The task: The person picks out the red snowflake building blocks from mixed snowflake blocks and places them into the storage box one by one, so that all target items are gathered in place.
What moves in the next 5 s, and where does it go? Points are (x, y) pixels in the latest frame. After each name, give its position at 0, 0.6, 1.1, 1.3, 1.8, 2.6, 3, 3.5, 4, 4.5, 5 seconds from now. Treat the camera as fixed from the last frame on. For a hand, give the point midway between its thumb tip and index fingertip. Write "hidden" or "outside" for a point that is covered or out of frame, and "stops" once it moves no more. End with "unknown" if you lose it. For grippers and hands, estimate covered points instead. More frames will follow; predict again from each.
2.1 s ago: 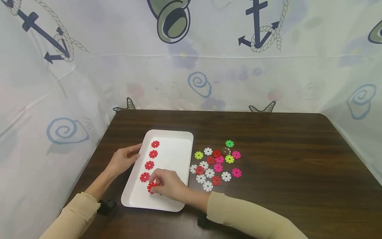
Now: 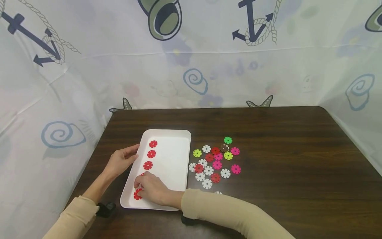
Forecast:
red snowflake block: (215, 151) (215, 151) (215, 151) (215, 151) (215, 151) (215, 151) (215, 150) (215, 151) (215, 151) (214, 147) (183, 140)
right hand: (132, 192) (132, 191) (141, 181) (154, 169) (199, 142) (209, 149) (209, 150) (209, 150) (209, 151) (206, 146) (178, 140)

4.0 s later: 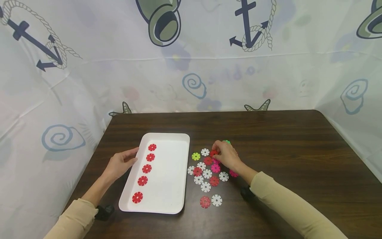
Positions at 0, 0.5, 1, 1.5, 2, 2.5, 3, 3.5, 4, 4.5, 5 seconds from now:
red snowflake block: (214, 153) (212, 150) (182, 143) (167, 145) stops
right hand: (207, 153) (205, 149) (177, 143) (161, 144) (160, 144) (160, 144) (160, 144) (162, 141) (180, 137) (198, 146) (201, 156)

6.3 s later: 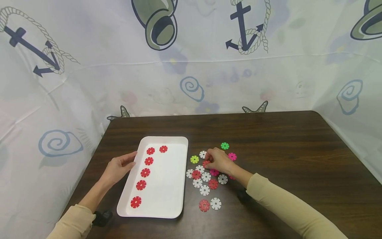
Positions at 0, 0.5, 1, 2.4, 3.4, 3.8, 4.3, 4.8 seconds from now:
red snowflake block: (207, 164) (206, 164) (206, 164) (162, 157) stops
right hand: (201, 164) (200, 164) (200, 164) (156, 155) (156, 152) (164, 148) (179, 150) (189, 158)

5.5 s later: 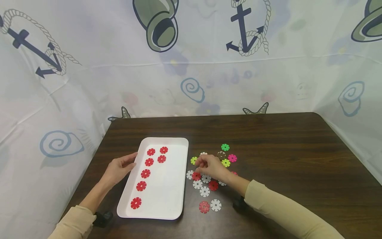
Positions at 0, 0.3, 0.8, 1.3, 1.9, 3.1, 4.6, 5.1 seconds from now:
red snowflake block: (196, 176) (196, 176) (196, 176) (196, 176) (196, 176) (168, 162) (159, 170) (160, 169)
right hand: (191, 168) (190, 173) (189, 175) (190, 176) (189, 177) (163, 162) (153, 167) (158, 159)

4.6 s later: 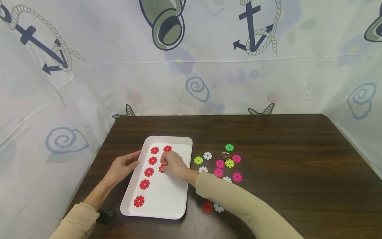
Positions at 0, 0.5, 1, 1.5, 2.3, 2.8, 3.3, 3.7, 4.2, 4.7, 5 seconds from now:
red snowflake block: (217, 188) (217, 188) (217, 188) (217, 188) (217, 188) (217, 186) (217, 186) (218, 187) (218, 187) (214, 181) (204, 174)
right hand: (157, 166) (162, 158) (182, 156) (199, 162) (209, 182) (210, 187) (211, 187) (211, 187) (211, 188) (206, 182) (197, 175)

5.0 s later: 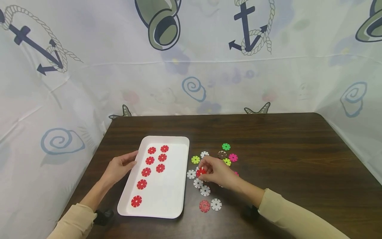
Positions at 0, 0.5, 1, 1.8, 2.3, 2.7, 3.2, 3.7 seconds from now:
red snowflake block: (201, 173) (173, 172) (158, 176) (156, 179) stops
right hand: (194, 174) (166, 172) (151, 178) (149, 181) (149, 180) (151, 176) (164, 167) (181, 167)

